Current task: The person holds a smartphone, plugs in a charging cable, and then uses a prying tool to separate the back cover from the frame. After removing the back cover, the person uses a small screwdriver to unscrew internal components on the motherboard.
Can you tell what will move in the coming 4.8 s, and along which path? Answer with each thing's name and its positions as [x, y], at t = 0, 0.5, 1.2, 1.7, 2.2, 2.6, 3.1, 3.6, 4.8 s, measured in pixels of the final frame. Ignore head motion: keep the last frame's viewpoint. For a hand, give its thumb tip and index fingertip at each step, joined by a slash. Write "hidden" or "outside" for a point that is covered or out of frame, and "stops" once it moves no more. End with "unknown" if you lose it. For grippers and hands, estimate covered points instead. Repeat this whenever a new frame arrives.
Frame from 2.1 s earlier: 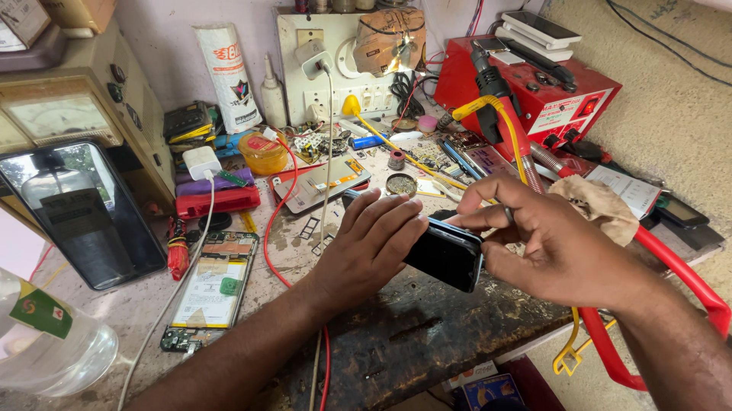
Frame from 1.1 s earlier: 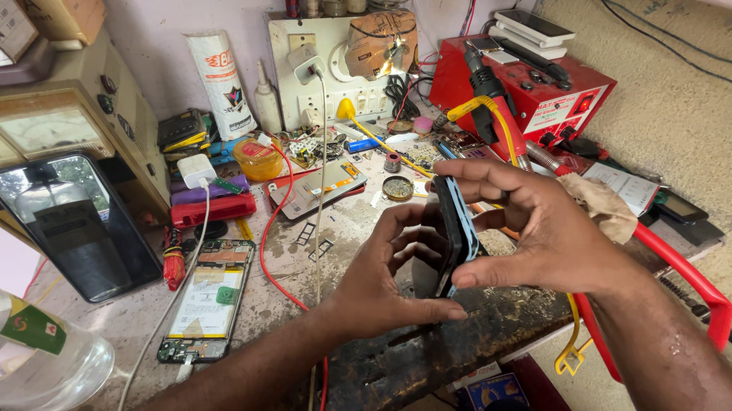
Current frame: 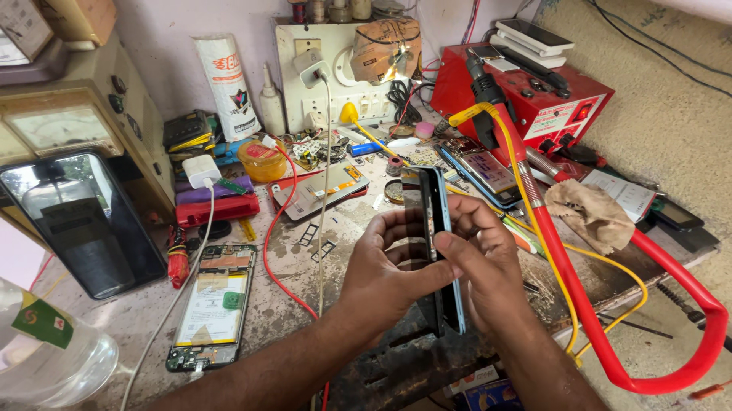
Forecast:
black smartphone body: [428, 249] [428, 250] [426, 247] [400, 250] [402, 263] [414, 283] [400, 268] [374, 252] [373, 251]
light blue phone back cover: [450, 251] [450, 250] [446, 250] [476, 230] [493, 202] [393, 198] [421, 153] [482, 187] [465, 228]
left hand: [453, 267]/[422, 218] [453, 269]/[424, 217] [448, 269]/[429, 215] [398, 237]/[427, 219] [400, 248]/[423, 238] [412, 250]/[415, 236] [392, 256]/[391, 241] [371, 239]/[372, 226] [372, 240]/[374, 226]
right hand: [442, 238]/[442, 208] [443, 235]/[432, 212] [449, 231]/[447, 199] [510, 189]/[440, 198] [512, 165]/[468, 162] [386, 180]/[378, 161] [414, 150]/[420, 98] [486, 180]/[484, 149] [491, 270]/[492, 255]

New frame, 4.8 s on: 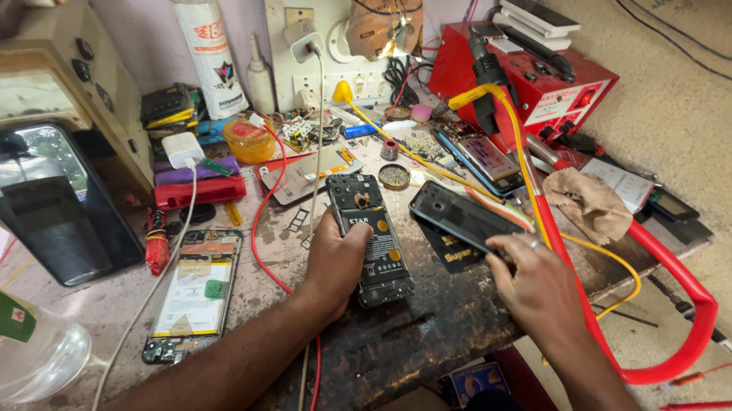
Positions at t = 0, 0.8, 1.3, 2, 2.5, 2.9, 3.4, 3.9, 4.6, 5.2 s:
black smartphone body: [368, 240] [401, 261] [410, 275] [412, 277] [419, 280] [441, 291] [444, 293] [447, 292] [442, 290] [433, 283]
light blue phone back cover: [463, 218] [452, 199] stops
left hand: [367, 229]/[369, 214] [398, 239]/[406, 225] [409, 248]/[418, 244] [409, 252]/[422, 245] [417, 251]/[430, 251] [440, 265]/[453, 258] [436, 266]/[450, 261] [441, 269]/[451, 247] [442, 255]/[451, 261] [432, 243]/[445, 254]
right hand: [488, 262]/[490, 246] [448, 237]/[452, 204] [431, 244]/[441, 201] [433, 240]/[441, 201] [438, 256]/[456, 199] [460, 270]/[487, 201] [459, 265]/[489, 200] [461, 262]/[487, 200] [473, 266]/[486, 196] [466, 244]/[475, 190]

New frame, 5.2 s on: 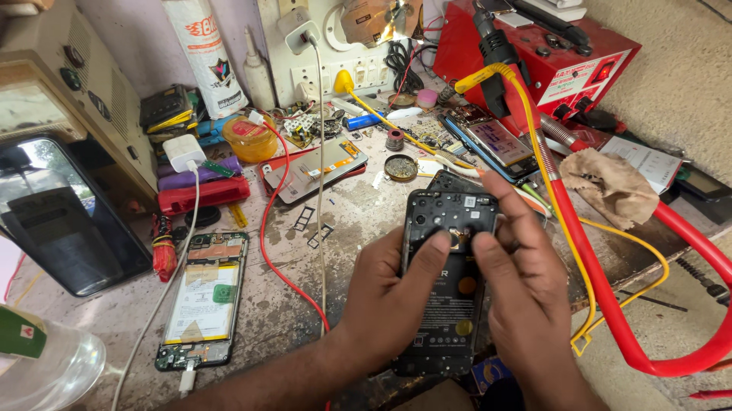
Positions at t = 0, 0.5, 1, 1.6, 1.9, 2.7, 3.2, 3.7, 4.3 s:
black smartphone body: [446, 283] [429, 275] [424, 282] [410, 267] [405, 268] [392, 283] [394, 281] [401, 284] [427, 290]
small green screwdriver: [538, 199] [538, 199] hidden hidden hidden [476, 252] [509, 249] [453, 300] [503, 303]
left hand: [443, 241]/[457, 251] [430, 236]/[441, 242] [430, 237]/[441, 243] [405, 243]/[404, 219] [395, 251]/[368, 201] [385, 282]/[320, 223] [383, 281]/[321, 229] [381, 283]/[319, 239] [334, 272]/[340, 231]
right hand: [480, 239]/[488, 179] [454, 238]/[467, 180] [450, 247]/[453, 187] [546, 186]/[536, 185] [536, 182]/[531, 185] [485, 242]/[487, 207] [490, 262]/[529, 219] [432, 352]/[449, 290] [482, 347]/[481, 292]

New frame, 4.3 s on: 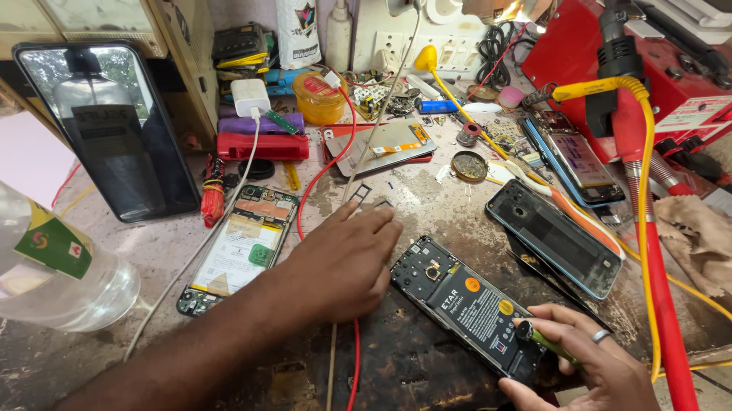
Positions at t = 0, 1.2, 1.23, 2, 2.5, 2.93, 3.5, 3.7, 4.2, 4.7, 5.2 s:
black smartphone body: [467, 306] [440, 267] [440, 267] [440, 268] [434, 267] stops
small green screwdriver: [549, 345] [593, 248] [593, 247] [536, 231] [442, 182] [442, 182] [443, 182] [441, 180] [428, 187] [438, 185] [436, 179]
left hand: [383, 262]/[398, 221] [380, 265]/[395, 213] [376, 268]/[394, 212] [380, 270]/[391, 242] [366, 259]/[390, 234] [370, 254]/[394, 230] stops
right hand: [513, 383]/[527, 325] [579, 258]/[591, 244] [579, 256]/[595, 242] [523, 239]/[589, 198] [431, 192]/[463, 140] [428, 194]/[460, 146] [417, 195]/[463, 147] [418, 197]/[459, 147] [423, 208]/[442, 158] [438, 197]/[461, 151] [430, 201]/[455, 143]

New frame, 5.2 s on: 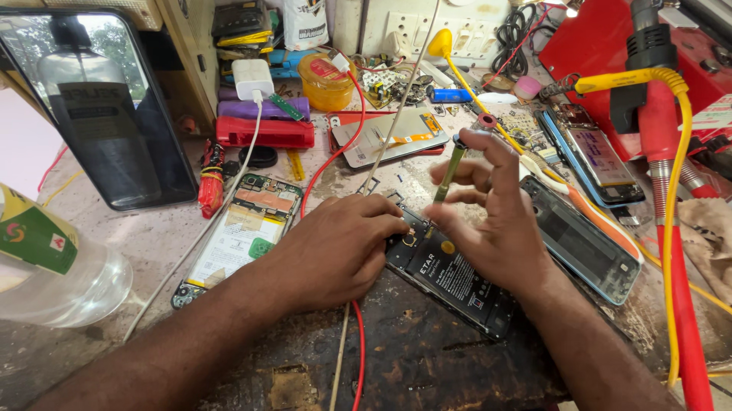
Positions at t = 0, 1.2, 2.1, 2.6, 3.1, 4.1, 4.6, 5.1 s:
small green screwdriver: [448, 178] [517, 143] [450, 186] [445, 186] [444, 191] [441, 188] [445, 184] [437, 185]
left hand: [379, 252]/[404, 229] [466, 194]/[453, 192] [395, 285]/[391, 190] [398, 286]/[387, 183] [399, 287]/[403, 204] [402, 288]/[404, 220] [404, 289]/[413, 223] [404, 290]/[414, 220]
right hand: [440, 201]/[471, 139] [500, 154]/[572, 109] [436, 208]/[473, 146] [429, 205]/[467, 144] [419, 210]/[465, 151] [436, 204]/[463, 150] [438, 205]/[466, 150] [425, 215]/[459, 149]

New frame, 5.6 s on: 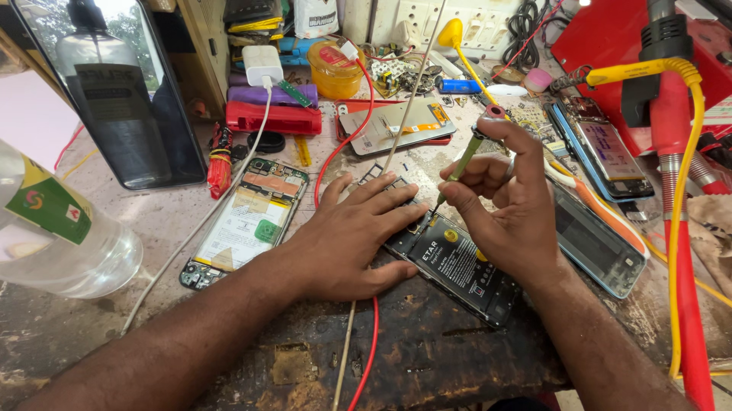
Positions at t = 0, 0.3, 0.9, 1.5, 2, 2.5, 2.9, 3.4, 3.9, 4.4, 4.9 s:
small green screwdriver: [460, 168] [451, 180] [434, 194] [444, 192] [440, 191] [443, 189] [446, 189] [448, 190] [463, 181] [473, 172] [464, 173]
left hand: [411, 276]/[425, 206] [412, 276]/[422, 205] [409, 276]/[422, 199] [412, 280]/[424, 212] [411, 277]/[415, 213] [414, 277]/[416, 215] [412, 277]/[411, 227] [410, 275]/[416, 211] [418, 251]/[419, 218] [421, 243]/[415, 214] [407, 210]/[407, 211]
right hand: [447, 190]/[482, 128] [437, 207]/[471, 144] [422, 218]/[451, 159] [419, 215]/[459, 159] [436, 219]/[463, 161] [437, 211]/[466, 156] [436, 209]/[472, 149] [434, 214]/[470, 150] [449, 202]/[503, 137] [457, 193]/[517, 128] [446, 193]/[494, 136]

